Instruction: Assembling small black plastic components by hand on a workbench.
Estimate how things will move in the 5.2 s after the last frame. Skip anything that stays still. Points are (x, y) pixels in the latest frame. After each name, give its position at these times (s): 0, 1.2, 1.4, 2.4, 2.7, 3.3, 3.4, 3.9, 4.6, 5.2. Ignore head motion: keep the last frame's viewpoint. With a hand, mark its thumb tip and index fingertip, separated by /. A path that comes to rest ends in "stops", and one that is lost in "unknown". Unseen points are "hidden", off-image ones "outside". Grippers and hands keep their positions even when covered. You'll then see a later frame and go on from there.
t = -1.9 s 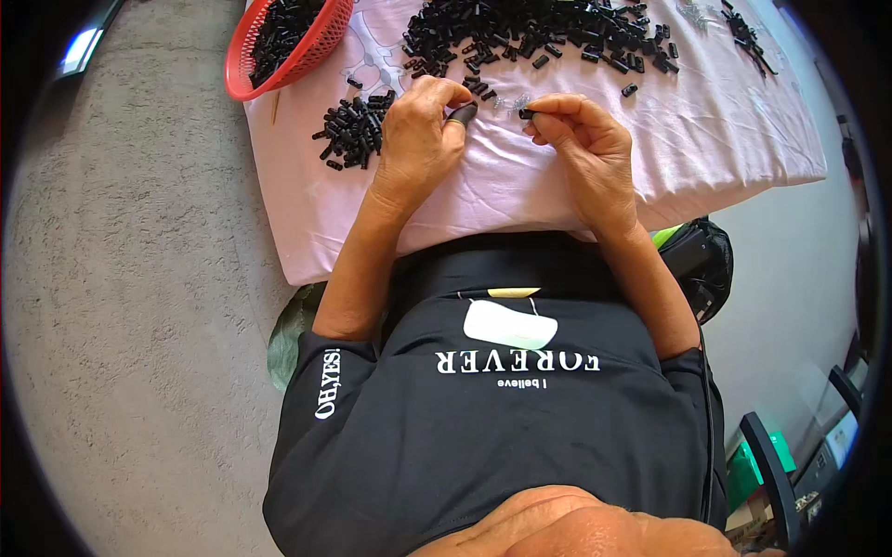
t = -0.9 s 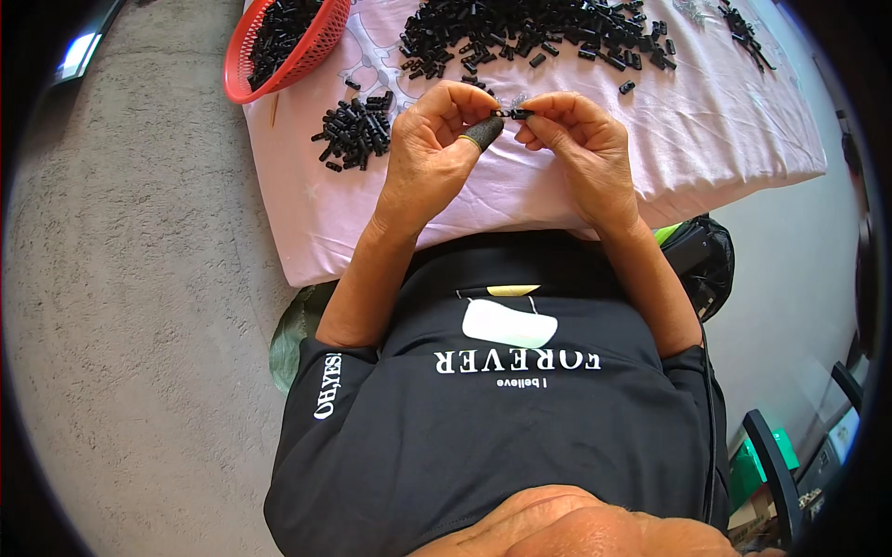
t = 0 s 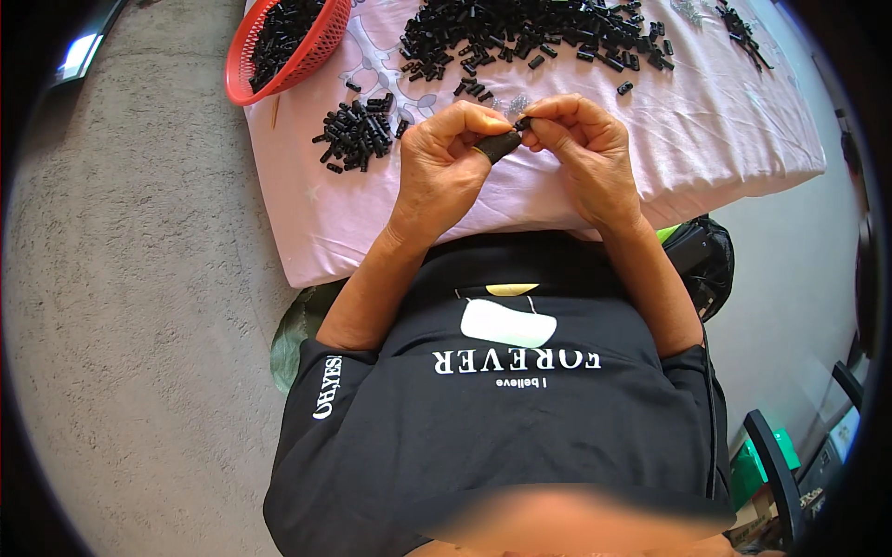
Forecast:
small black plastic tube piece: (523, 124) (536, 142) (533, 143) (404, 127) hidden hidden hidden hidden hidden hidden
left hand: (503, 148)/(508, 131) (508, 163)/(538, 128) (515, 162)/(535, 131) (409, 143)/(408, 114) (435, 115)/(448, 100) (466, 108)/(484, 91) (483, 113)/(509, 92) (477, 123)/(500, 100) (458, 105)/(472, 88) (462, 116)/(472, 101)
right hand: (535, 123)/(525, 112) (540, 136)/(530, 110) (539, 135)/(525, 106) (555, 111)/(536, 86) (565, 105)/(548, 82) (578, 76)/(559, 57) (576, 75)/(552, 56) (579, 83)/(559, 59) (587, 89)/(556, 60) (583, 104)/(550, 62)

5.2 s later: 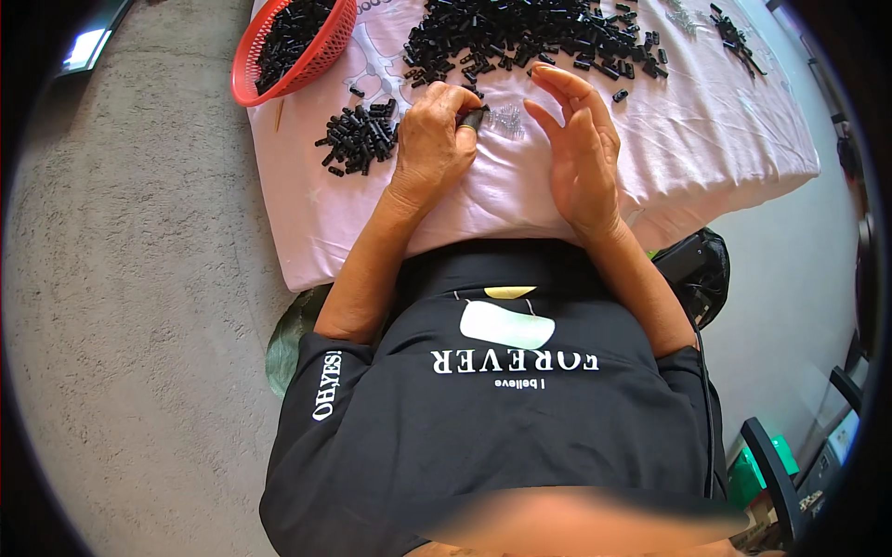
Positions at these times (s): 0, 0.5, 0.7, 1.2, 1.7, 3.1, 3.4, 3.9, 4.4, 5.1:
small black plastic tube piece: hidden (475, 98) (475, 98) (472, 100) (514, 115) (541, 97) (544, 96) (559, 93) (566, 92) (568, 90)
left hand: (463, 124)/(473, 109) (457, 110)/(467, 100) (459, 109)/(472, 94) (455, 118)/(463, 101) (505, 125)/(505, 111) (434, 106)/(450, 88) (437, 109)/(454, 90) (450, 89)/(466, 71) (489, 61)/(515, 45) (507, 68)/(517, 56)
right hand: (579, 111)/(549, 71) (564, 101)/(542, 74) (575, 103)/(544, 74) (528, 113)/(523, 95) (521, 115)/(516, 107) (546, 105)/(535, 87) (550, 104)/(539, 88) (563, 101)/(560, 89) (570, 100)/(567, 90) (578, 99)/(575, 88)

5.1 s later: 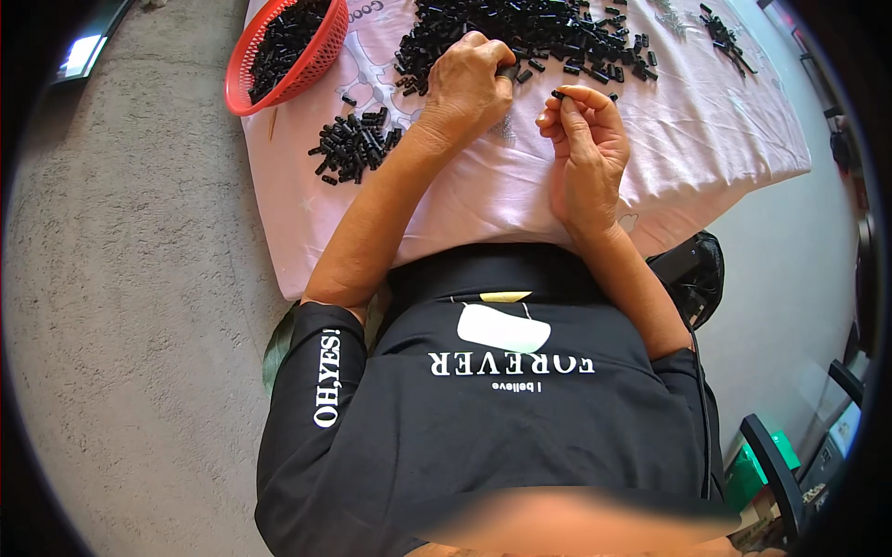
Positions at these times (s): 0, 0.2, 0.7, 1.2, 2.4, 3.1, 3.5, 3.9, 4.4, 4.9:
small black plastic tube piece: (557, 95) (556, 96) (547, 98) hidden (532, 107) (518, 113) (519, 115) (512, 119) (531, 109) (523, 114)
small black plastic tube piece: hidden (516, 69) (503, 95) (460, 109) hidden hidden hidden hidden hidden hidden
left hand: (497, 73)/(507, 61) (500, 73)/(508, 62) (481, 104)/(493, 89) (444, 125)/(453, 104) (461, 162)/(477, 150) (459, 143)/(468, 126) (453, 139)/(460, 123) (469, 143)/(470, 130) (449, 139)/(463, 121) (457, 136)/(461, 116)
right hand: (568, 103)/(565, 92) (566, 102)/(562, 91) (557, 102)/(552, 93) (493, 154)/(488, 152) (531, 115)/(523, 95) (522, 124)/(516, 107) (526, 122)/(519, 106) (519, 127)/(510, 109) (538, 117)/(531, 102) (530, 120)/(523, 104)

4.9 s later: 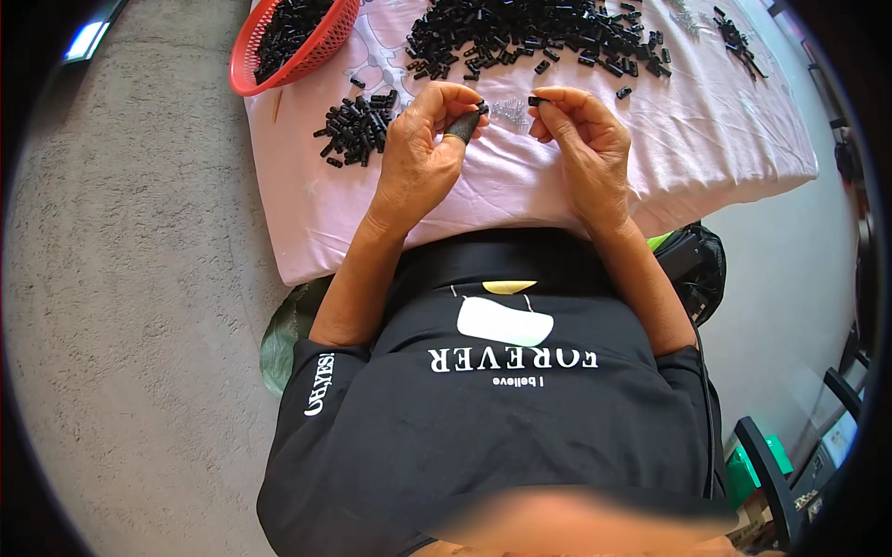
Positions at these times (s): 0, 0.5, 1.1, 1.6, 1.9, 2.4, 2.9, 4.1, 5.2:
small black plastic tube piece: (537, 102) (567, 94) (564, 90) (569, 91) (572, 83) (586, 78) (577, 81) (566, 90) (564, 91)
left hand: (469, 121)/(473, 101) (450, 133)/(466, 116) (456, 125)/(468, 111) (477, 114)/(493, 101) (479, 101)/(495, 89) (508, 55)/(530, 43) (510, 70)/(515, 57) (454, 93)/(463, 73) (480, 75)/(510, 58)
right hand: (544, 108)/(537, 92) (566, 102)/(568, 88) (571, 99)/(567, 89) (572, 100)/(572, 87) (575, 91)/(574, 81) (589, 88)/(593, 76) (584, 91)/(585, 83) (571, 99)/(568, 84) (570, 98)/(567, 84)

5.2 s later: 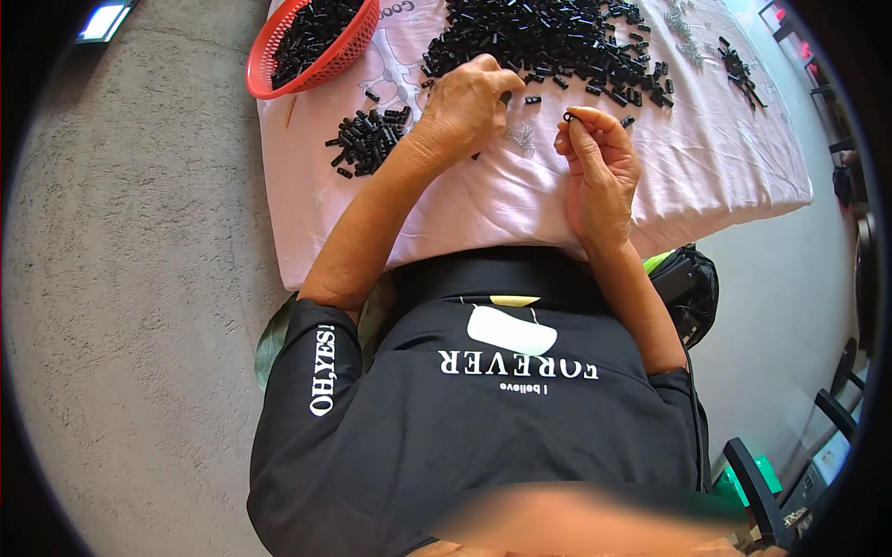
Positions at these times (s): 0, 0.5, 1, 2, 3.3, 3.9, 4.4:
left hand: (490, 98)/(520, 83) (477, 69)/(495, 60) (497, 74)/(513, 64) (481, 79)/(507, 71) (476, 83)/(491, 72) (476, 91)/(487, 83) (479, 81)/(493, 73)

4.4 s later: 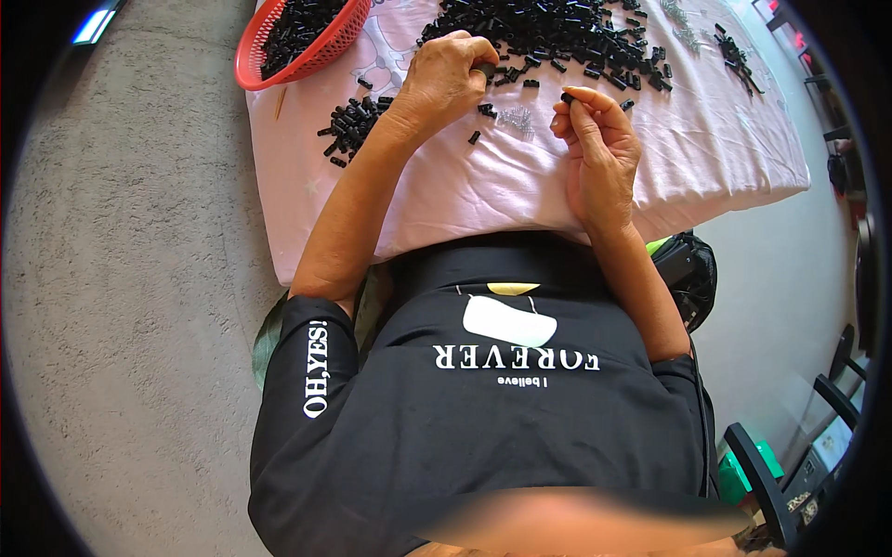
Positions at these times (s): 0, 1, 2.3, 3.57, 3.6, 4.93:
left hand: (475, 65)/(489, 57) (481, 68)/(493, 59) (465, 83)/(487, 66) (487, 97)/(497, 80) stops

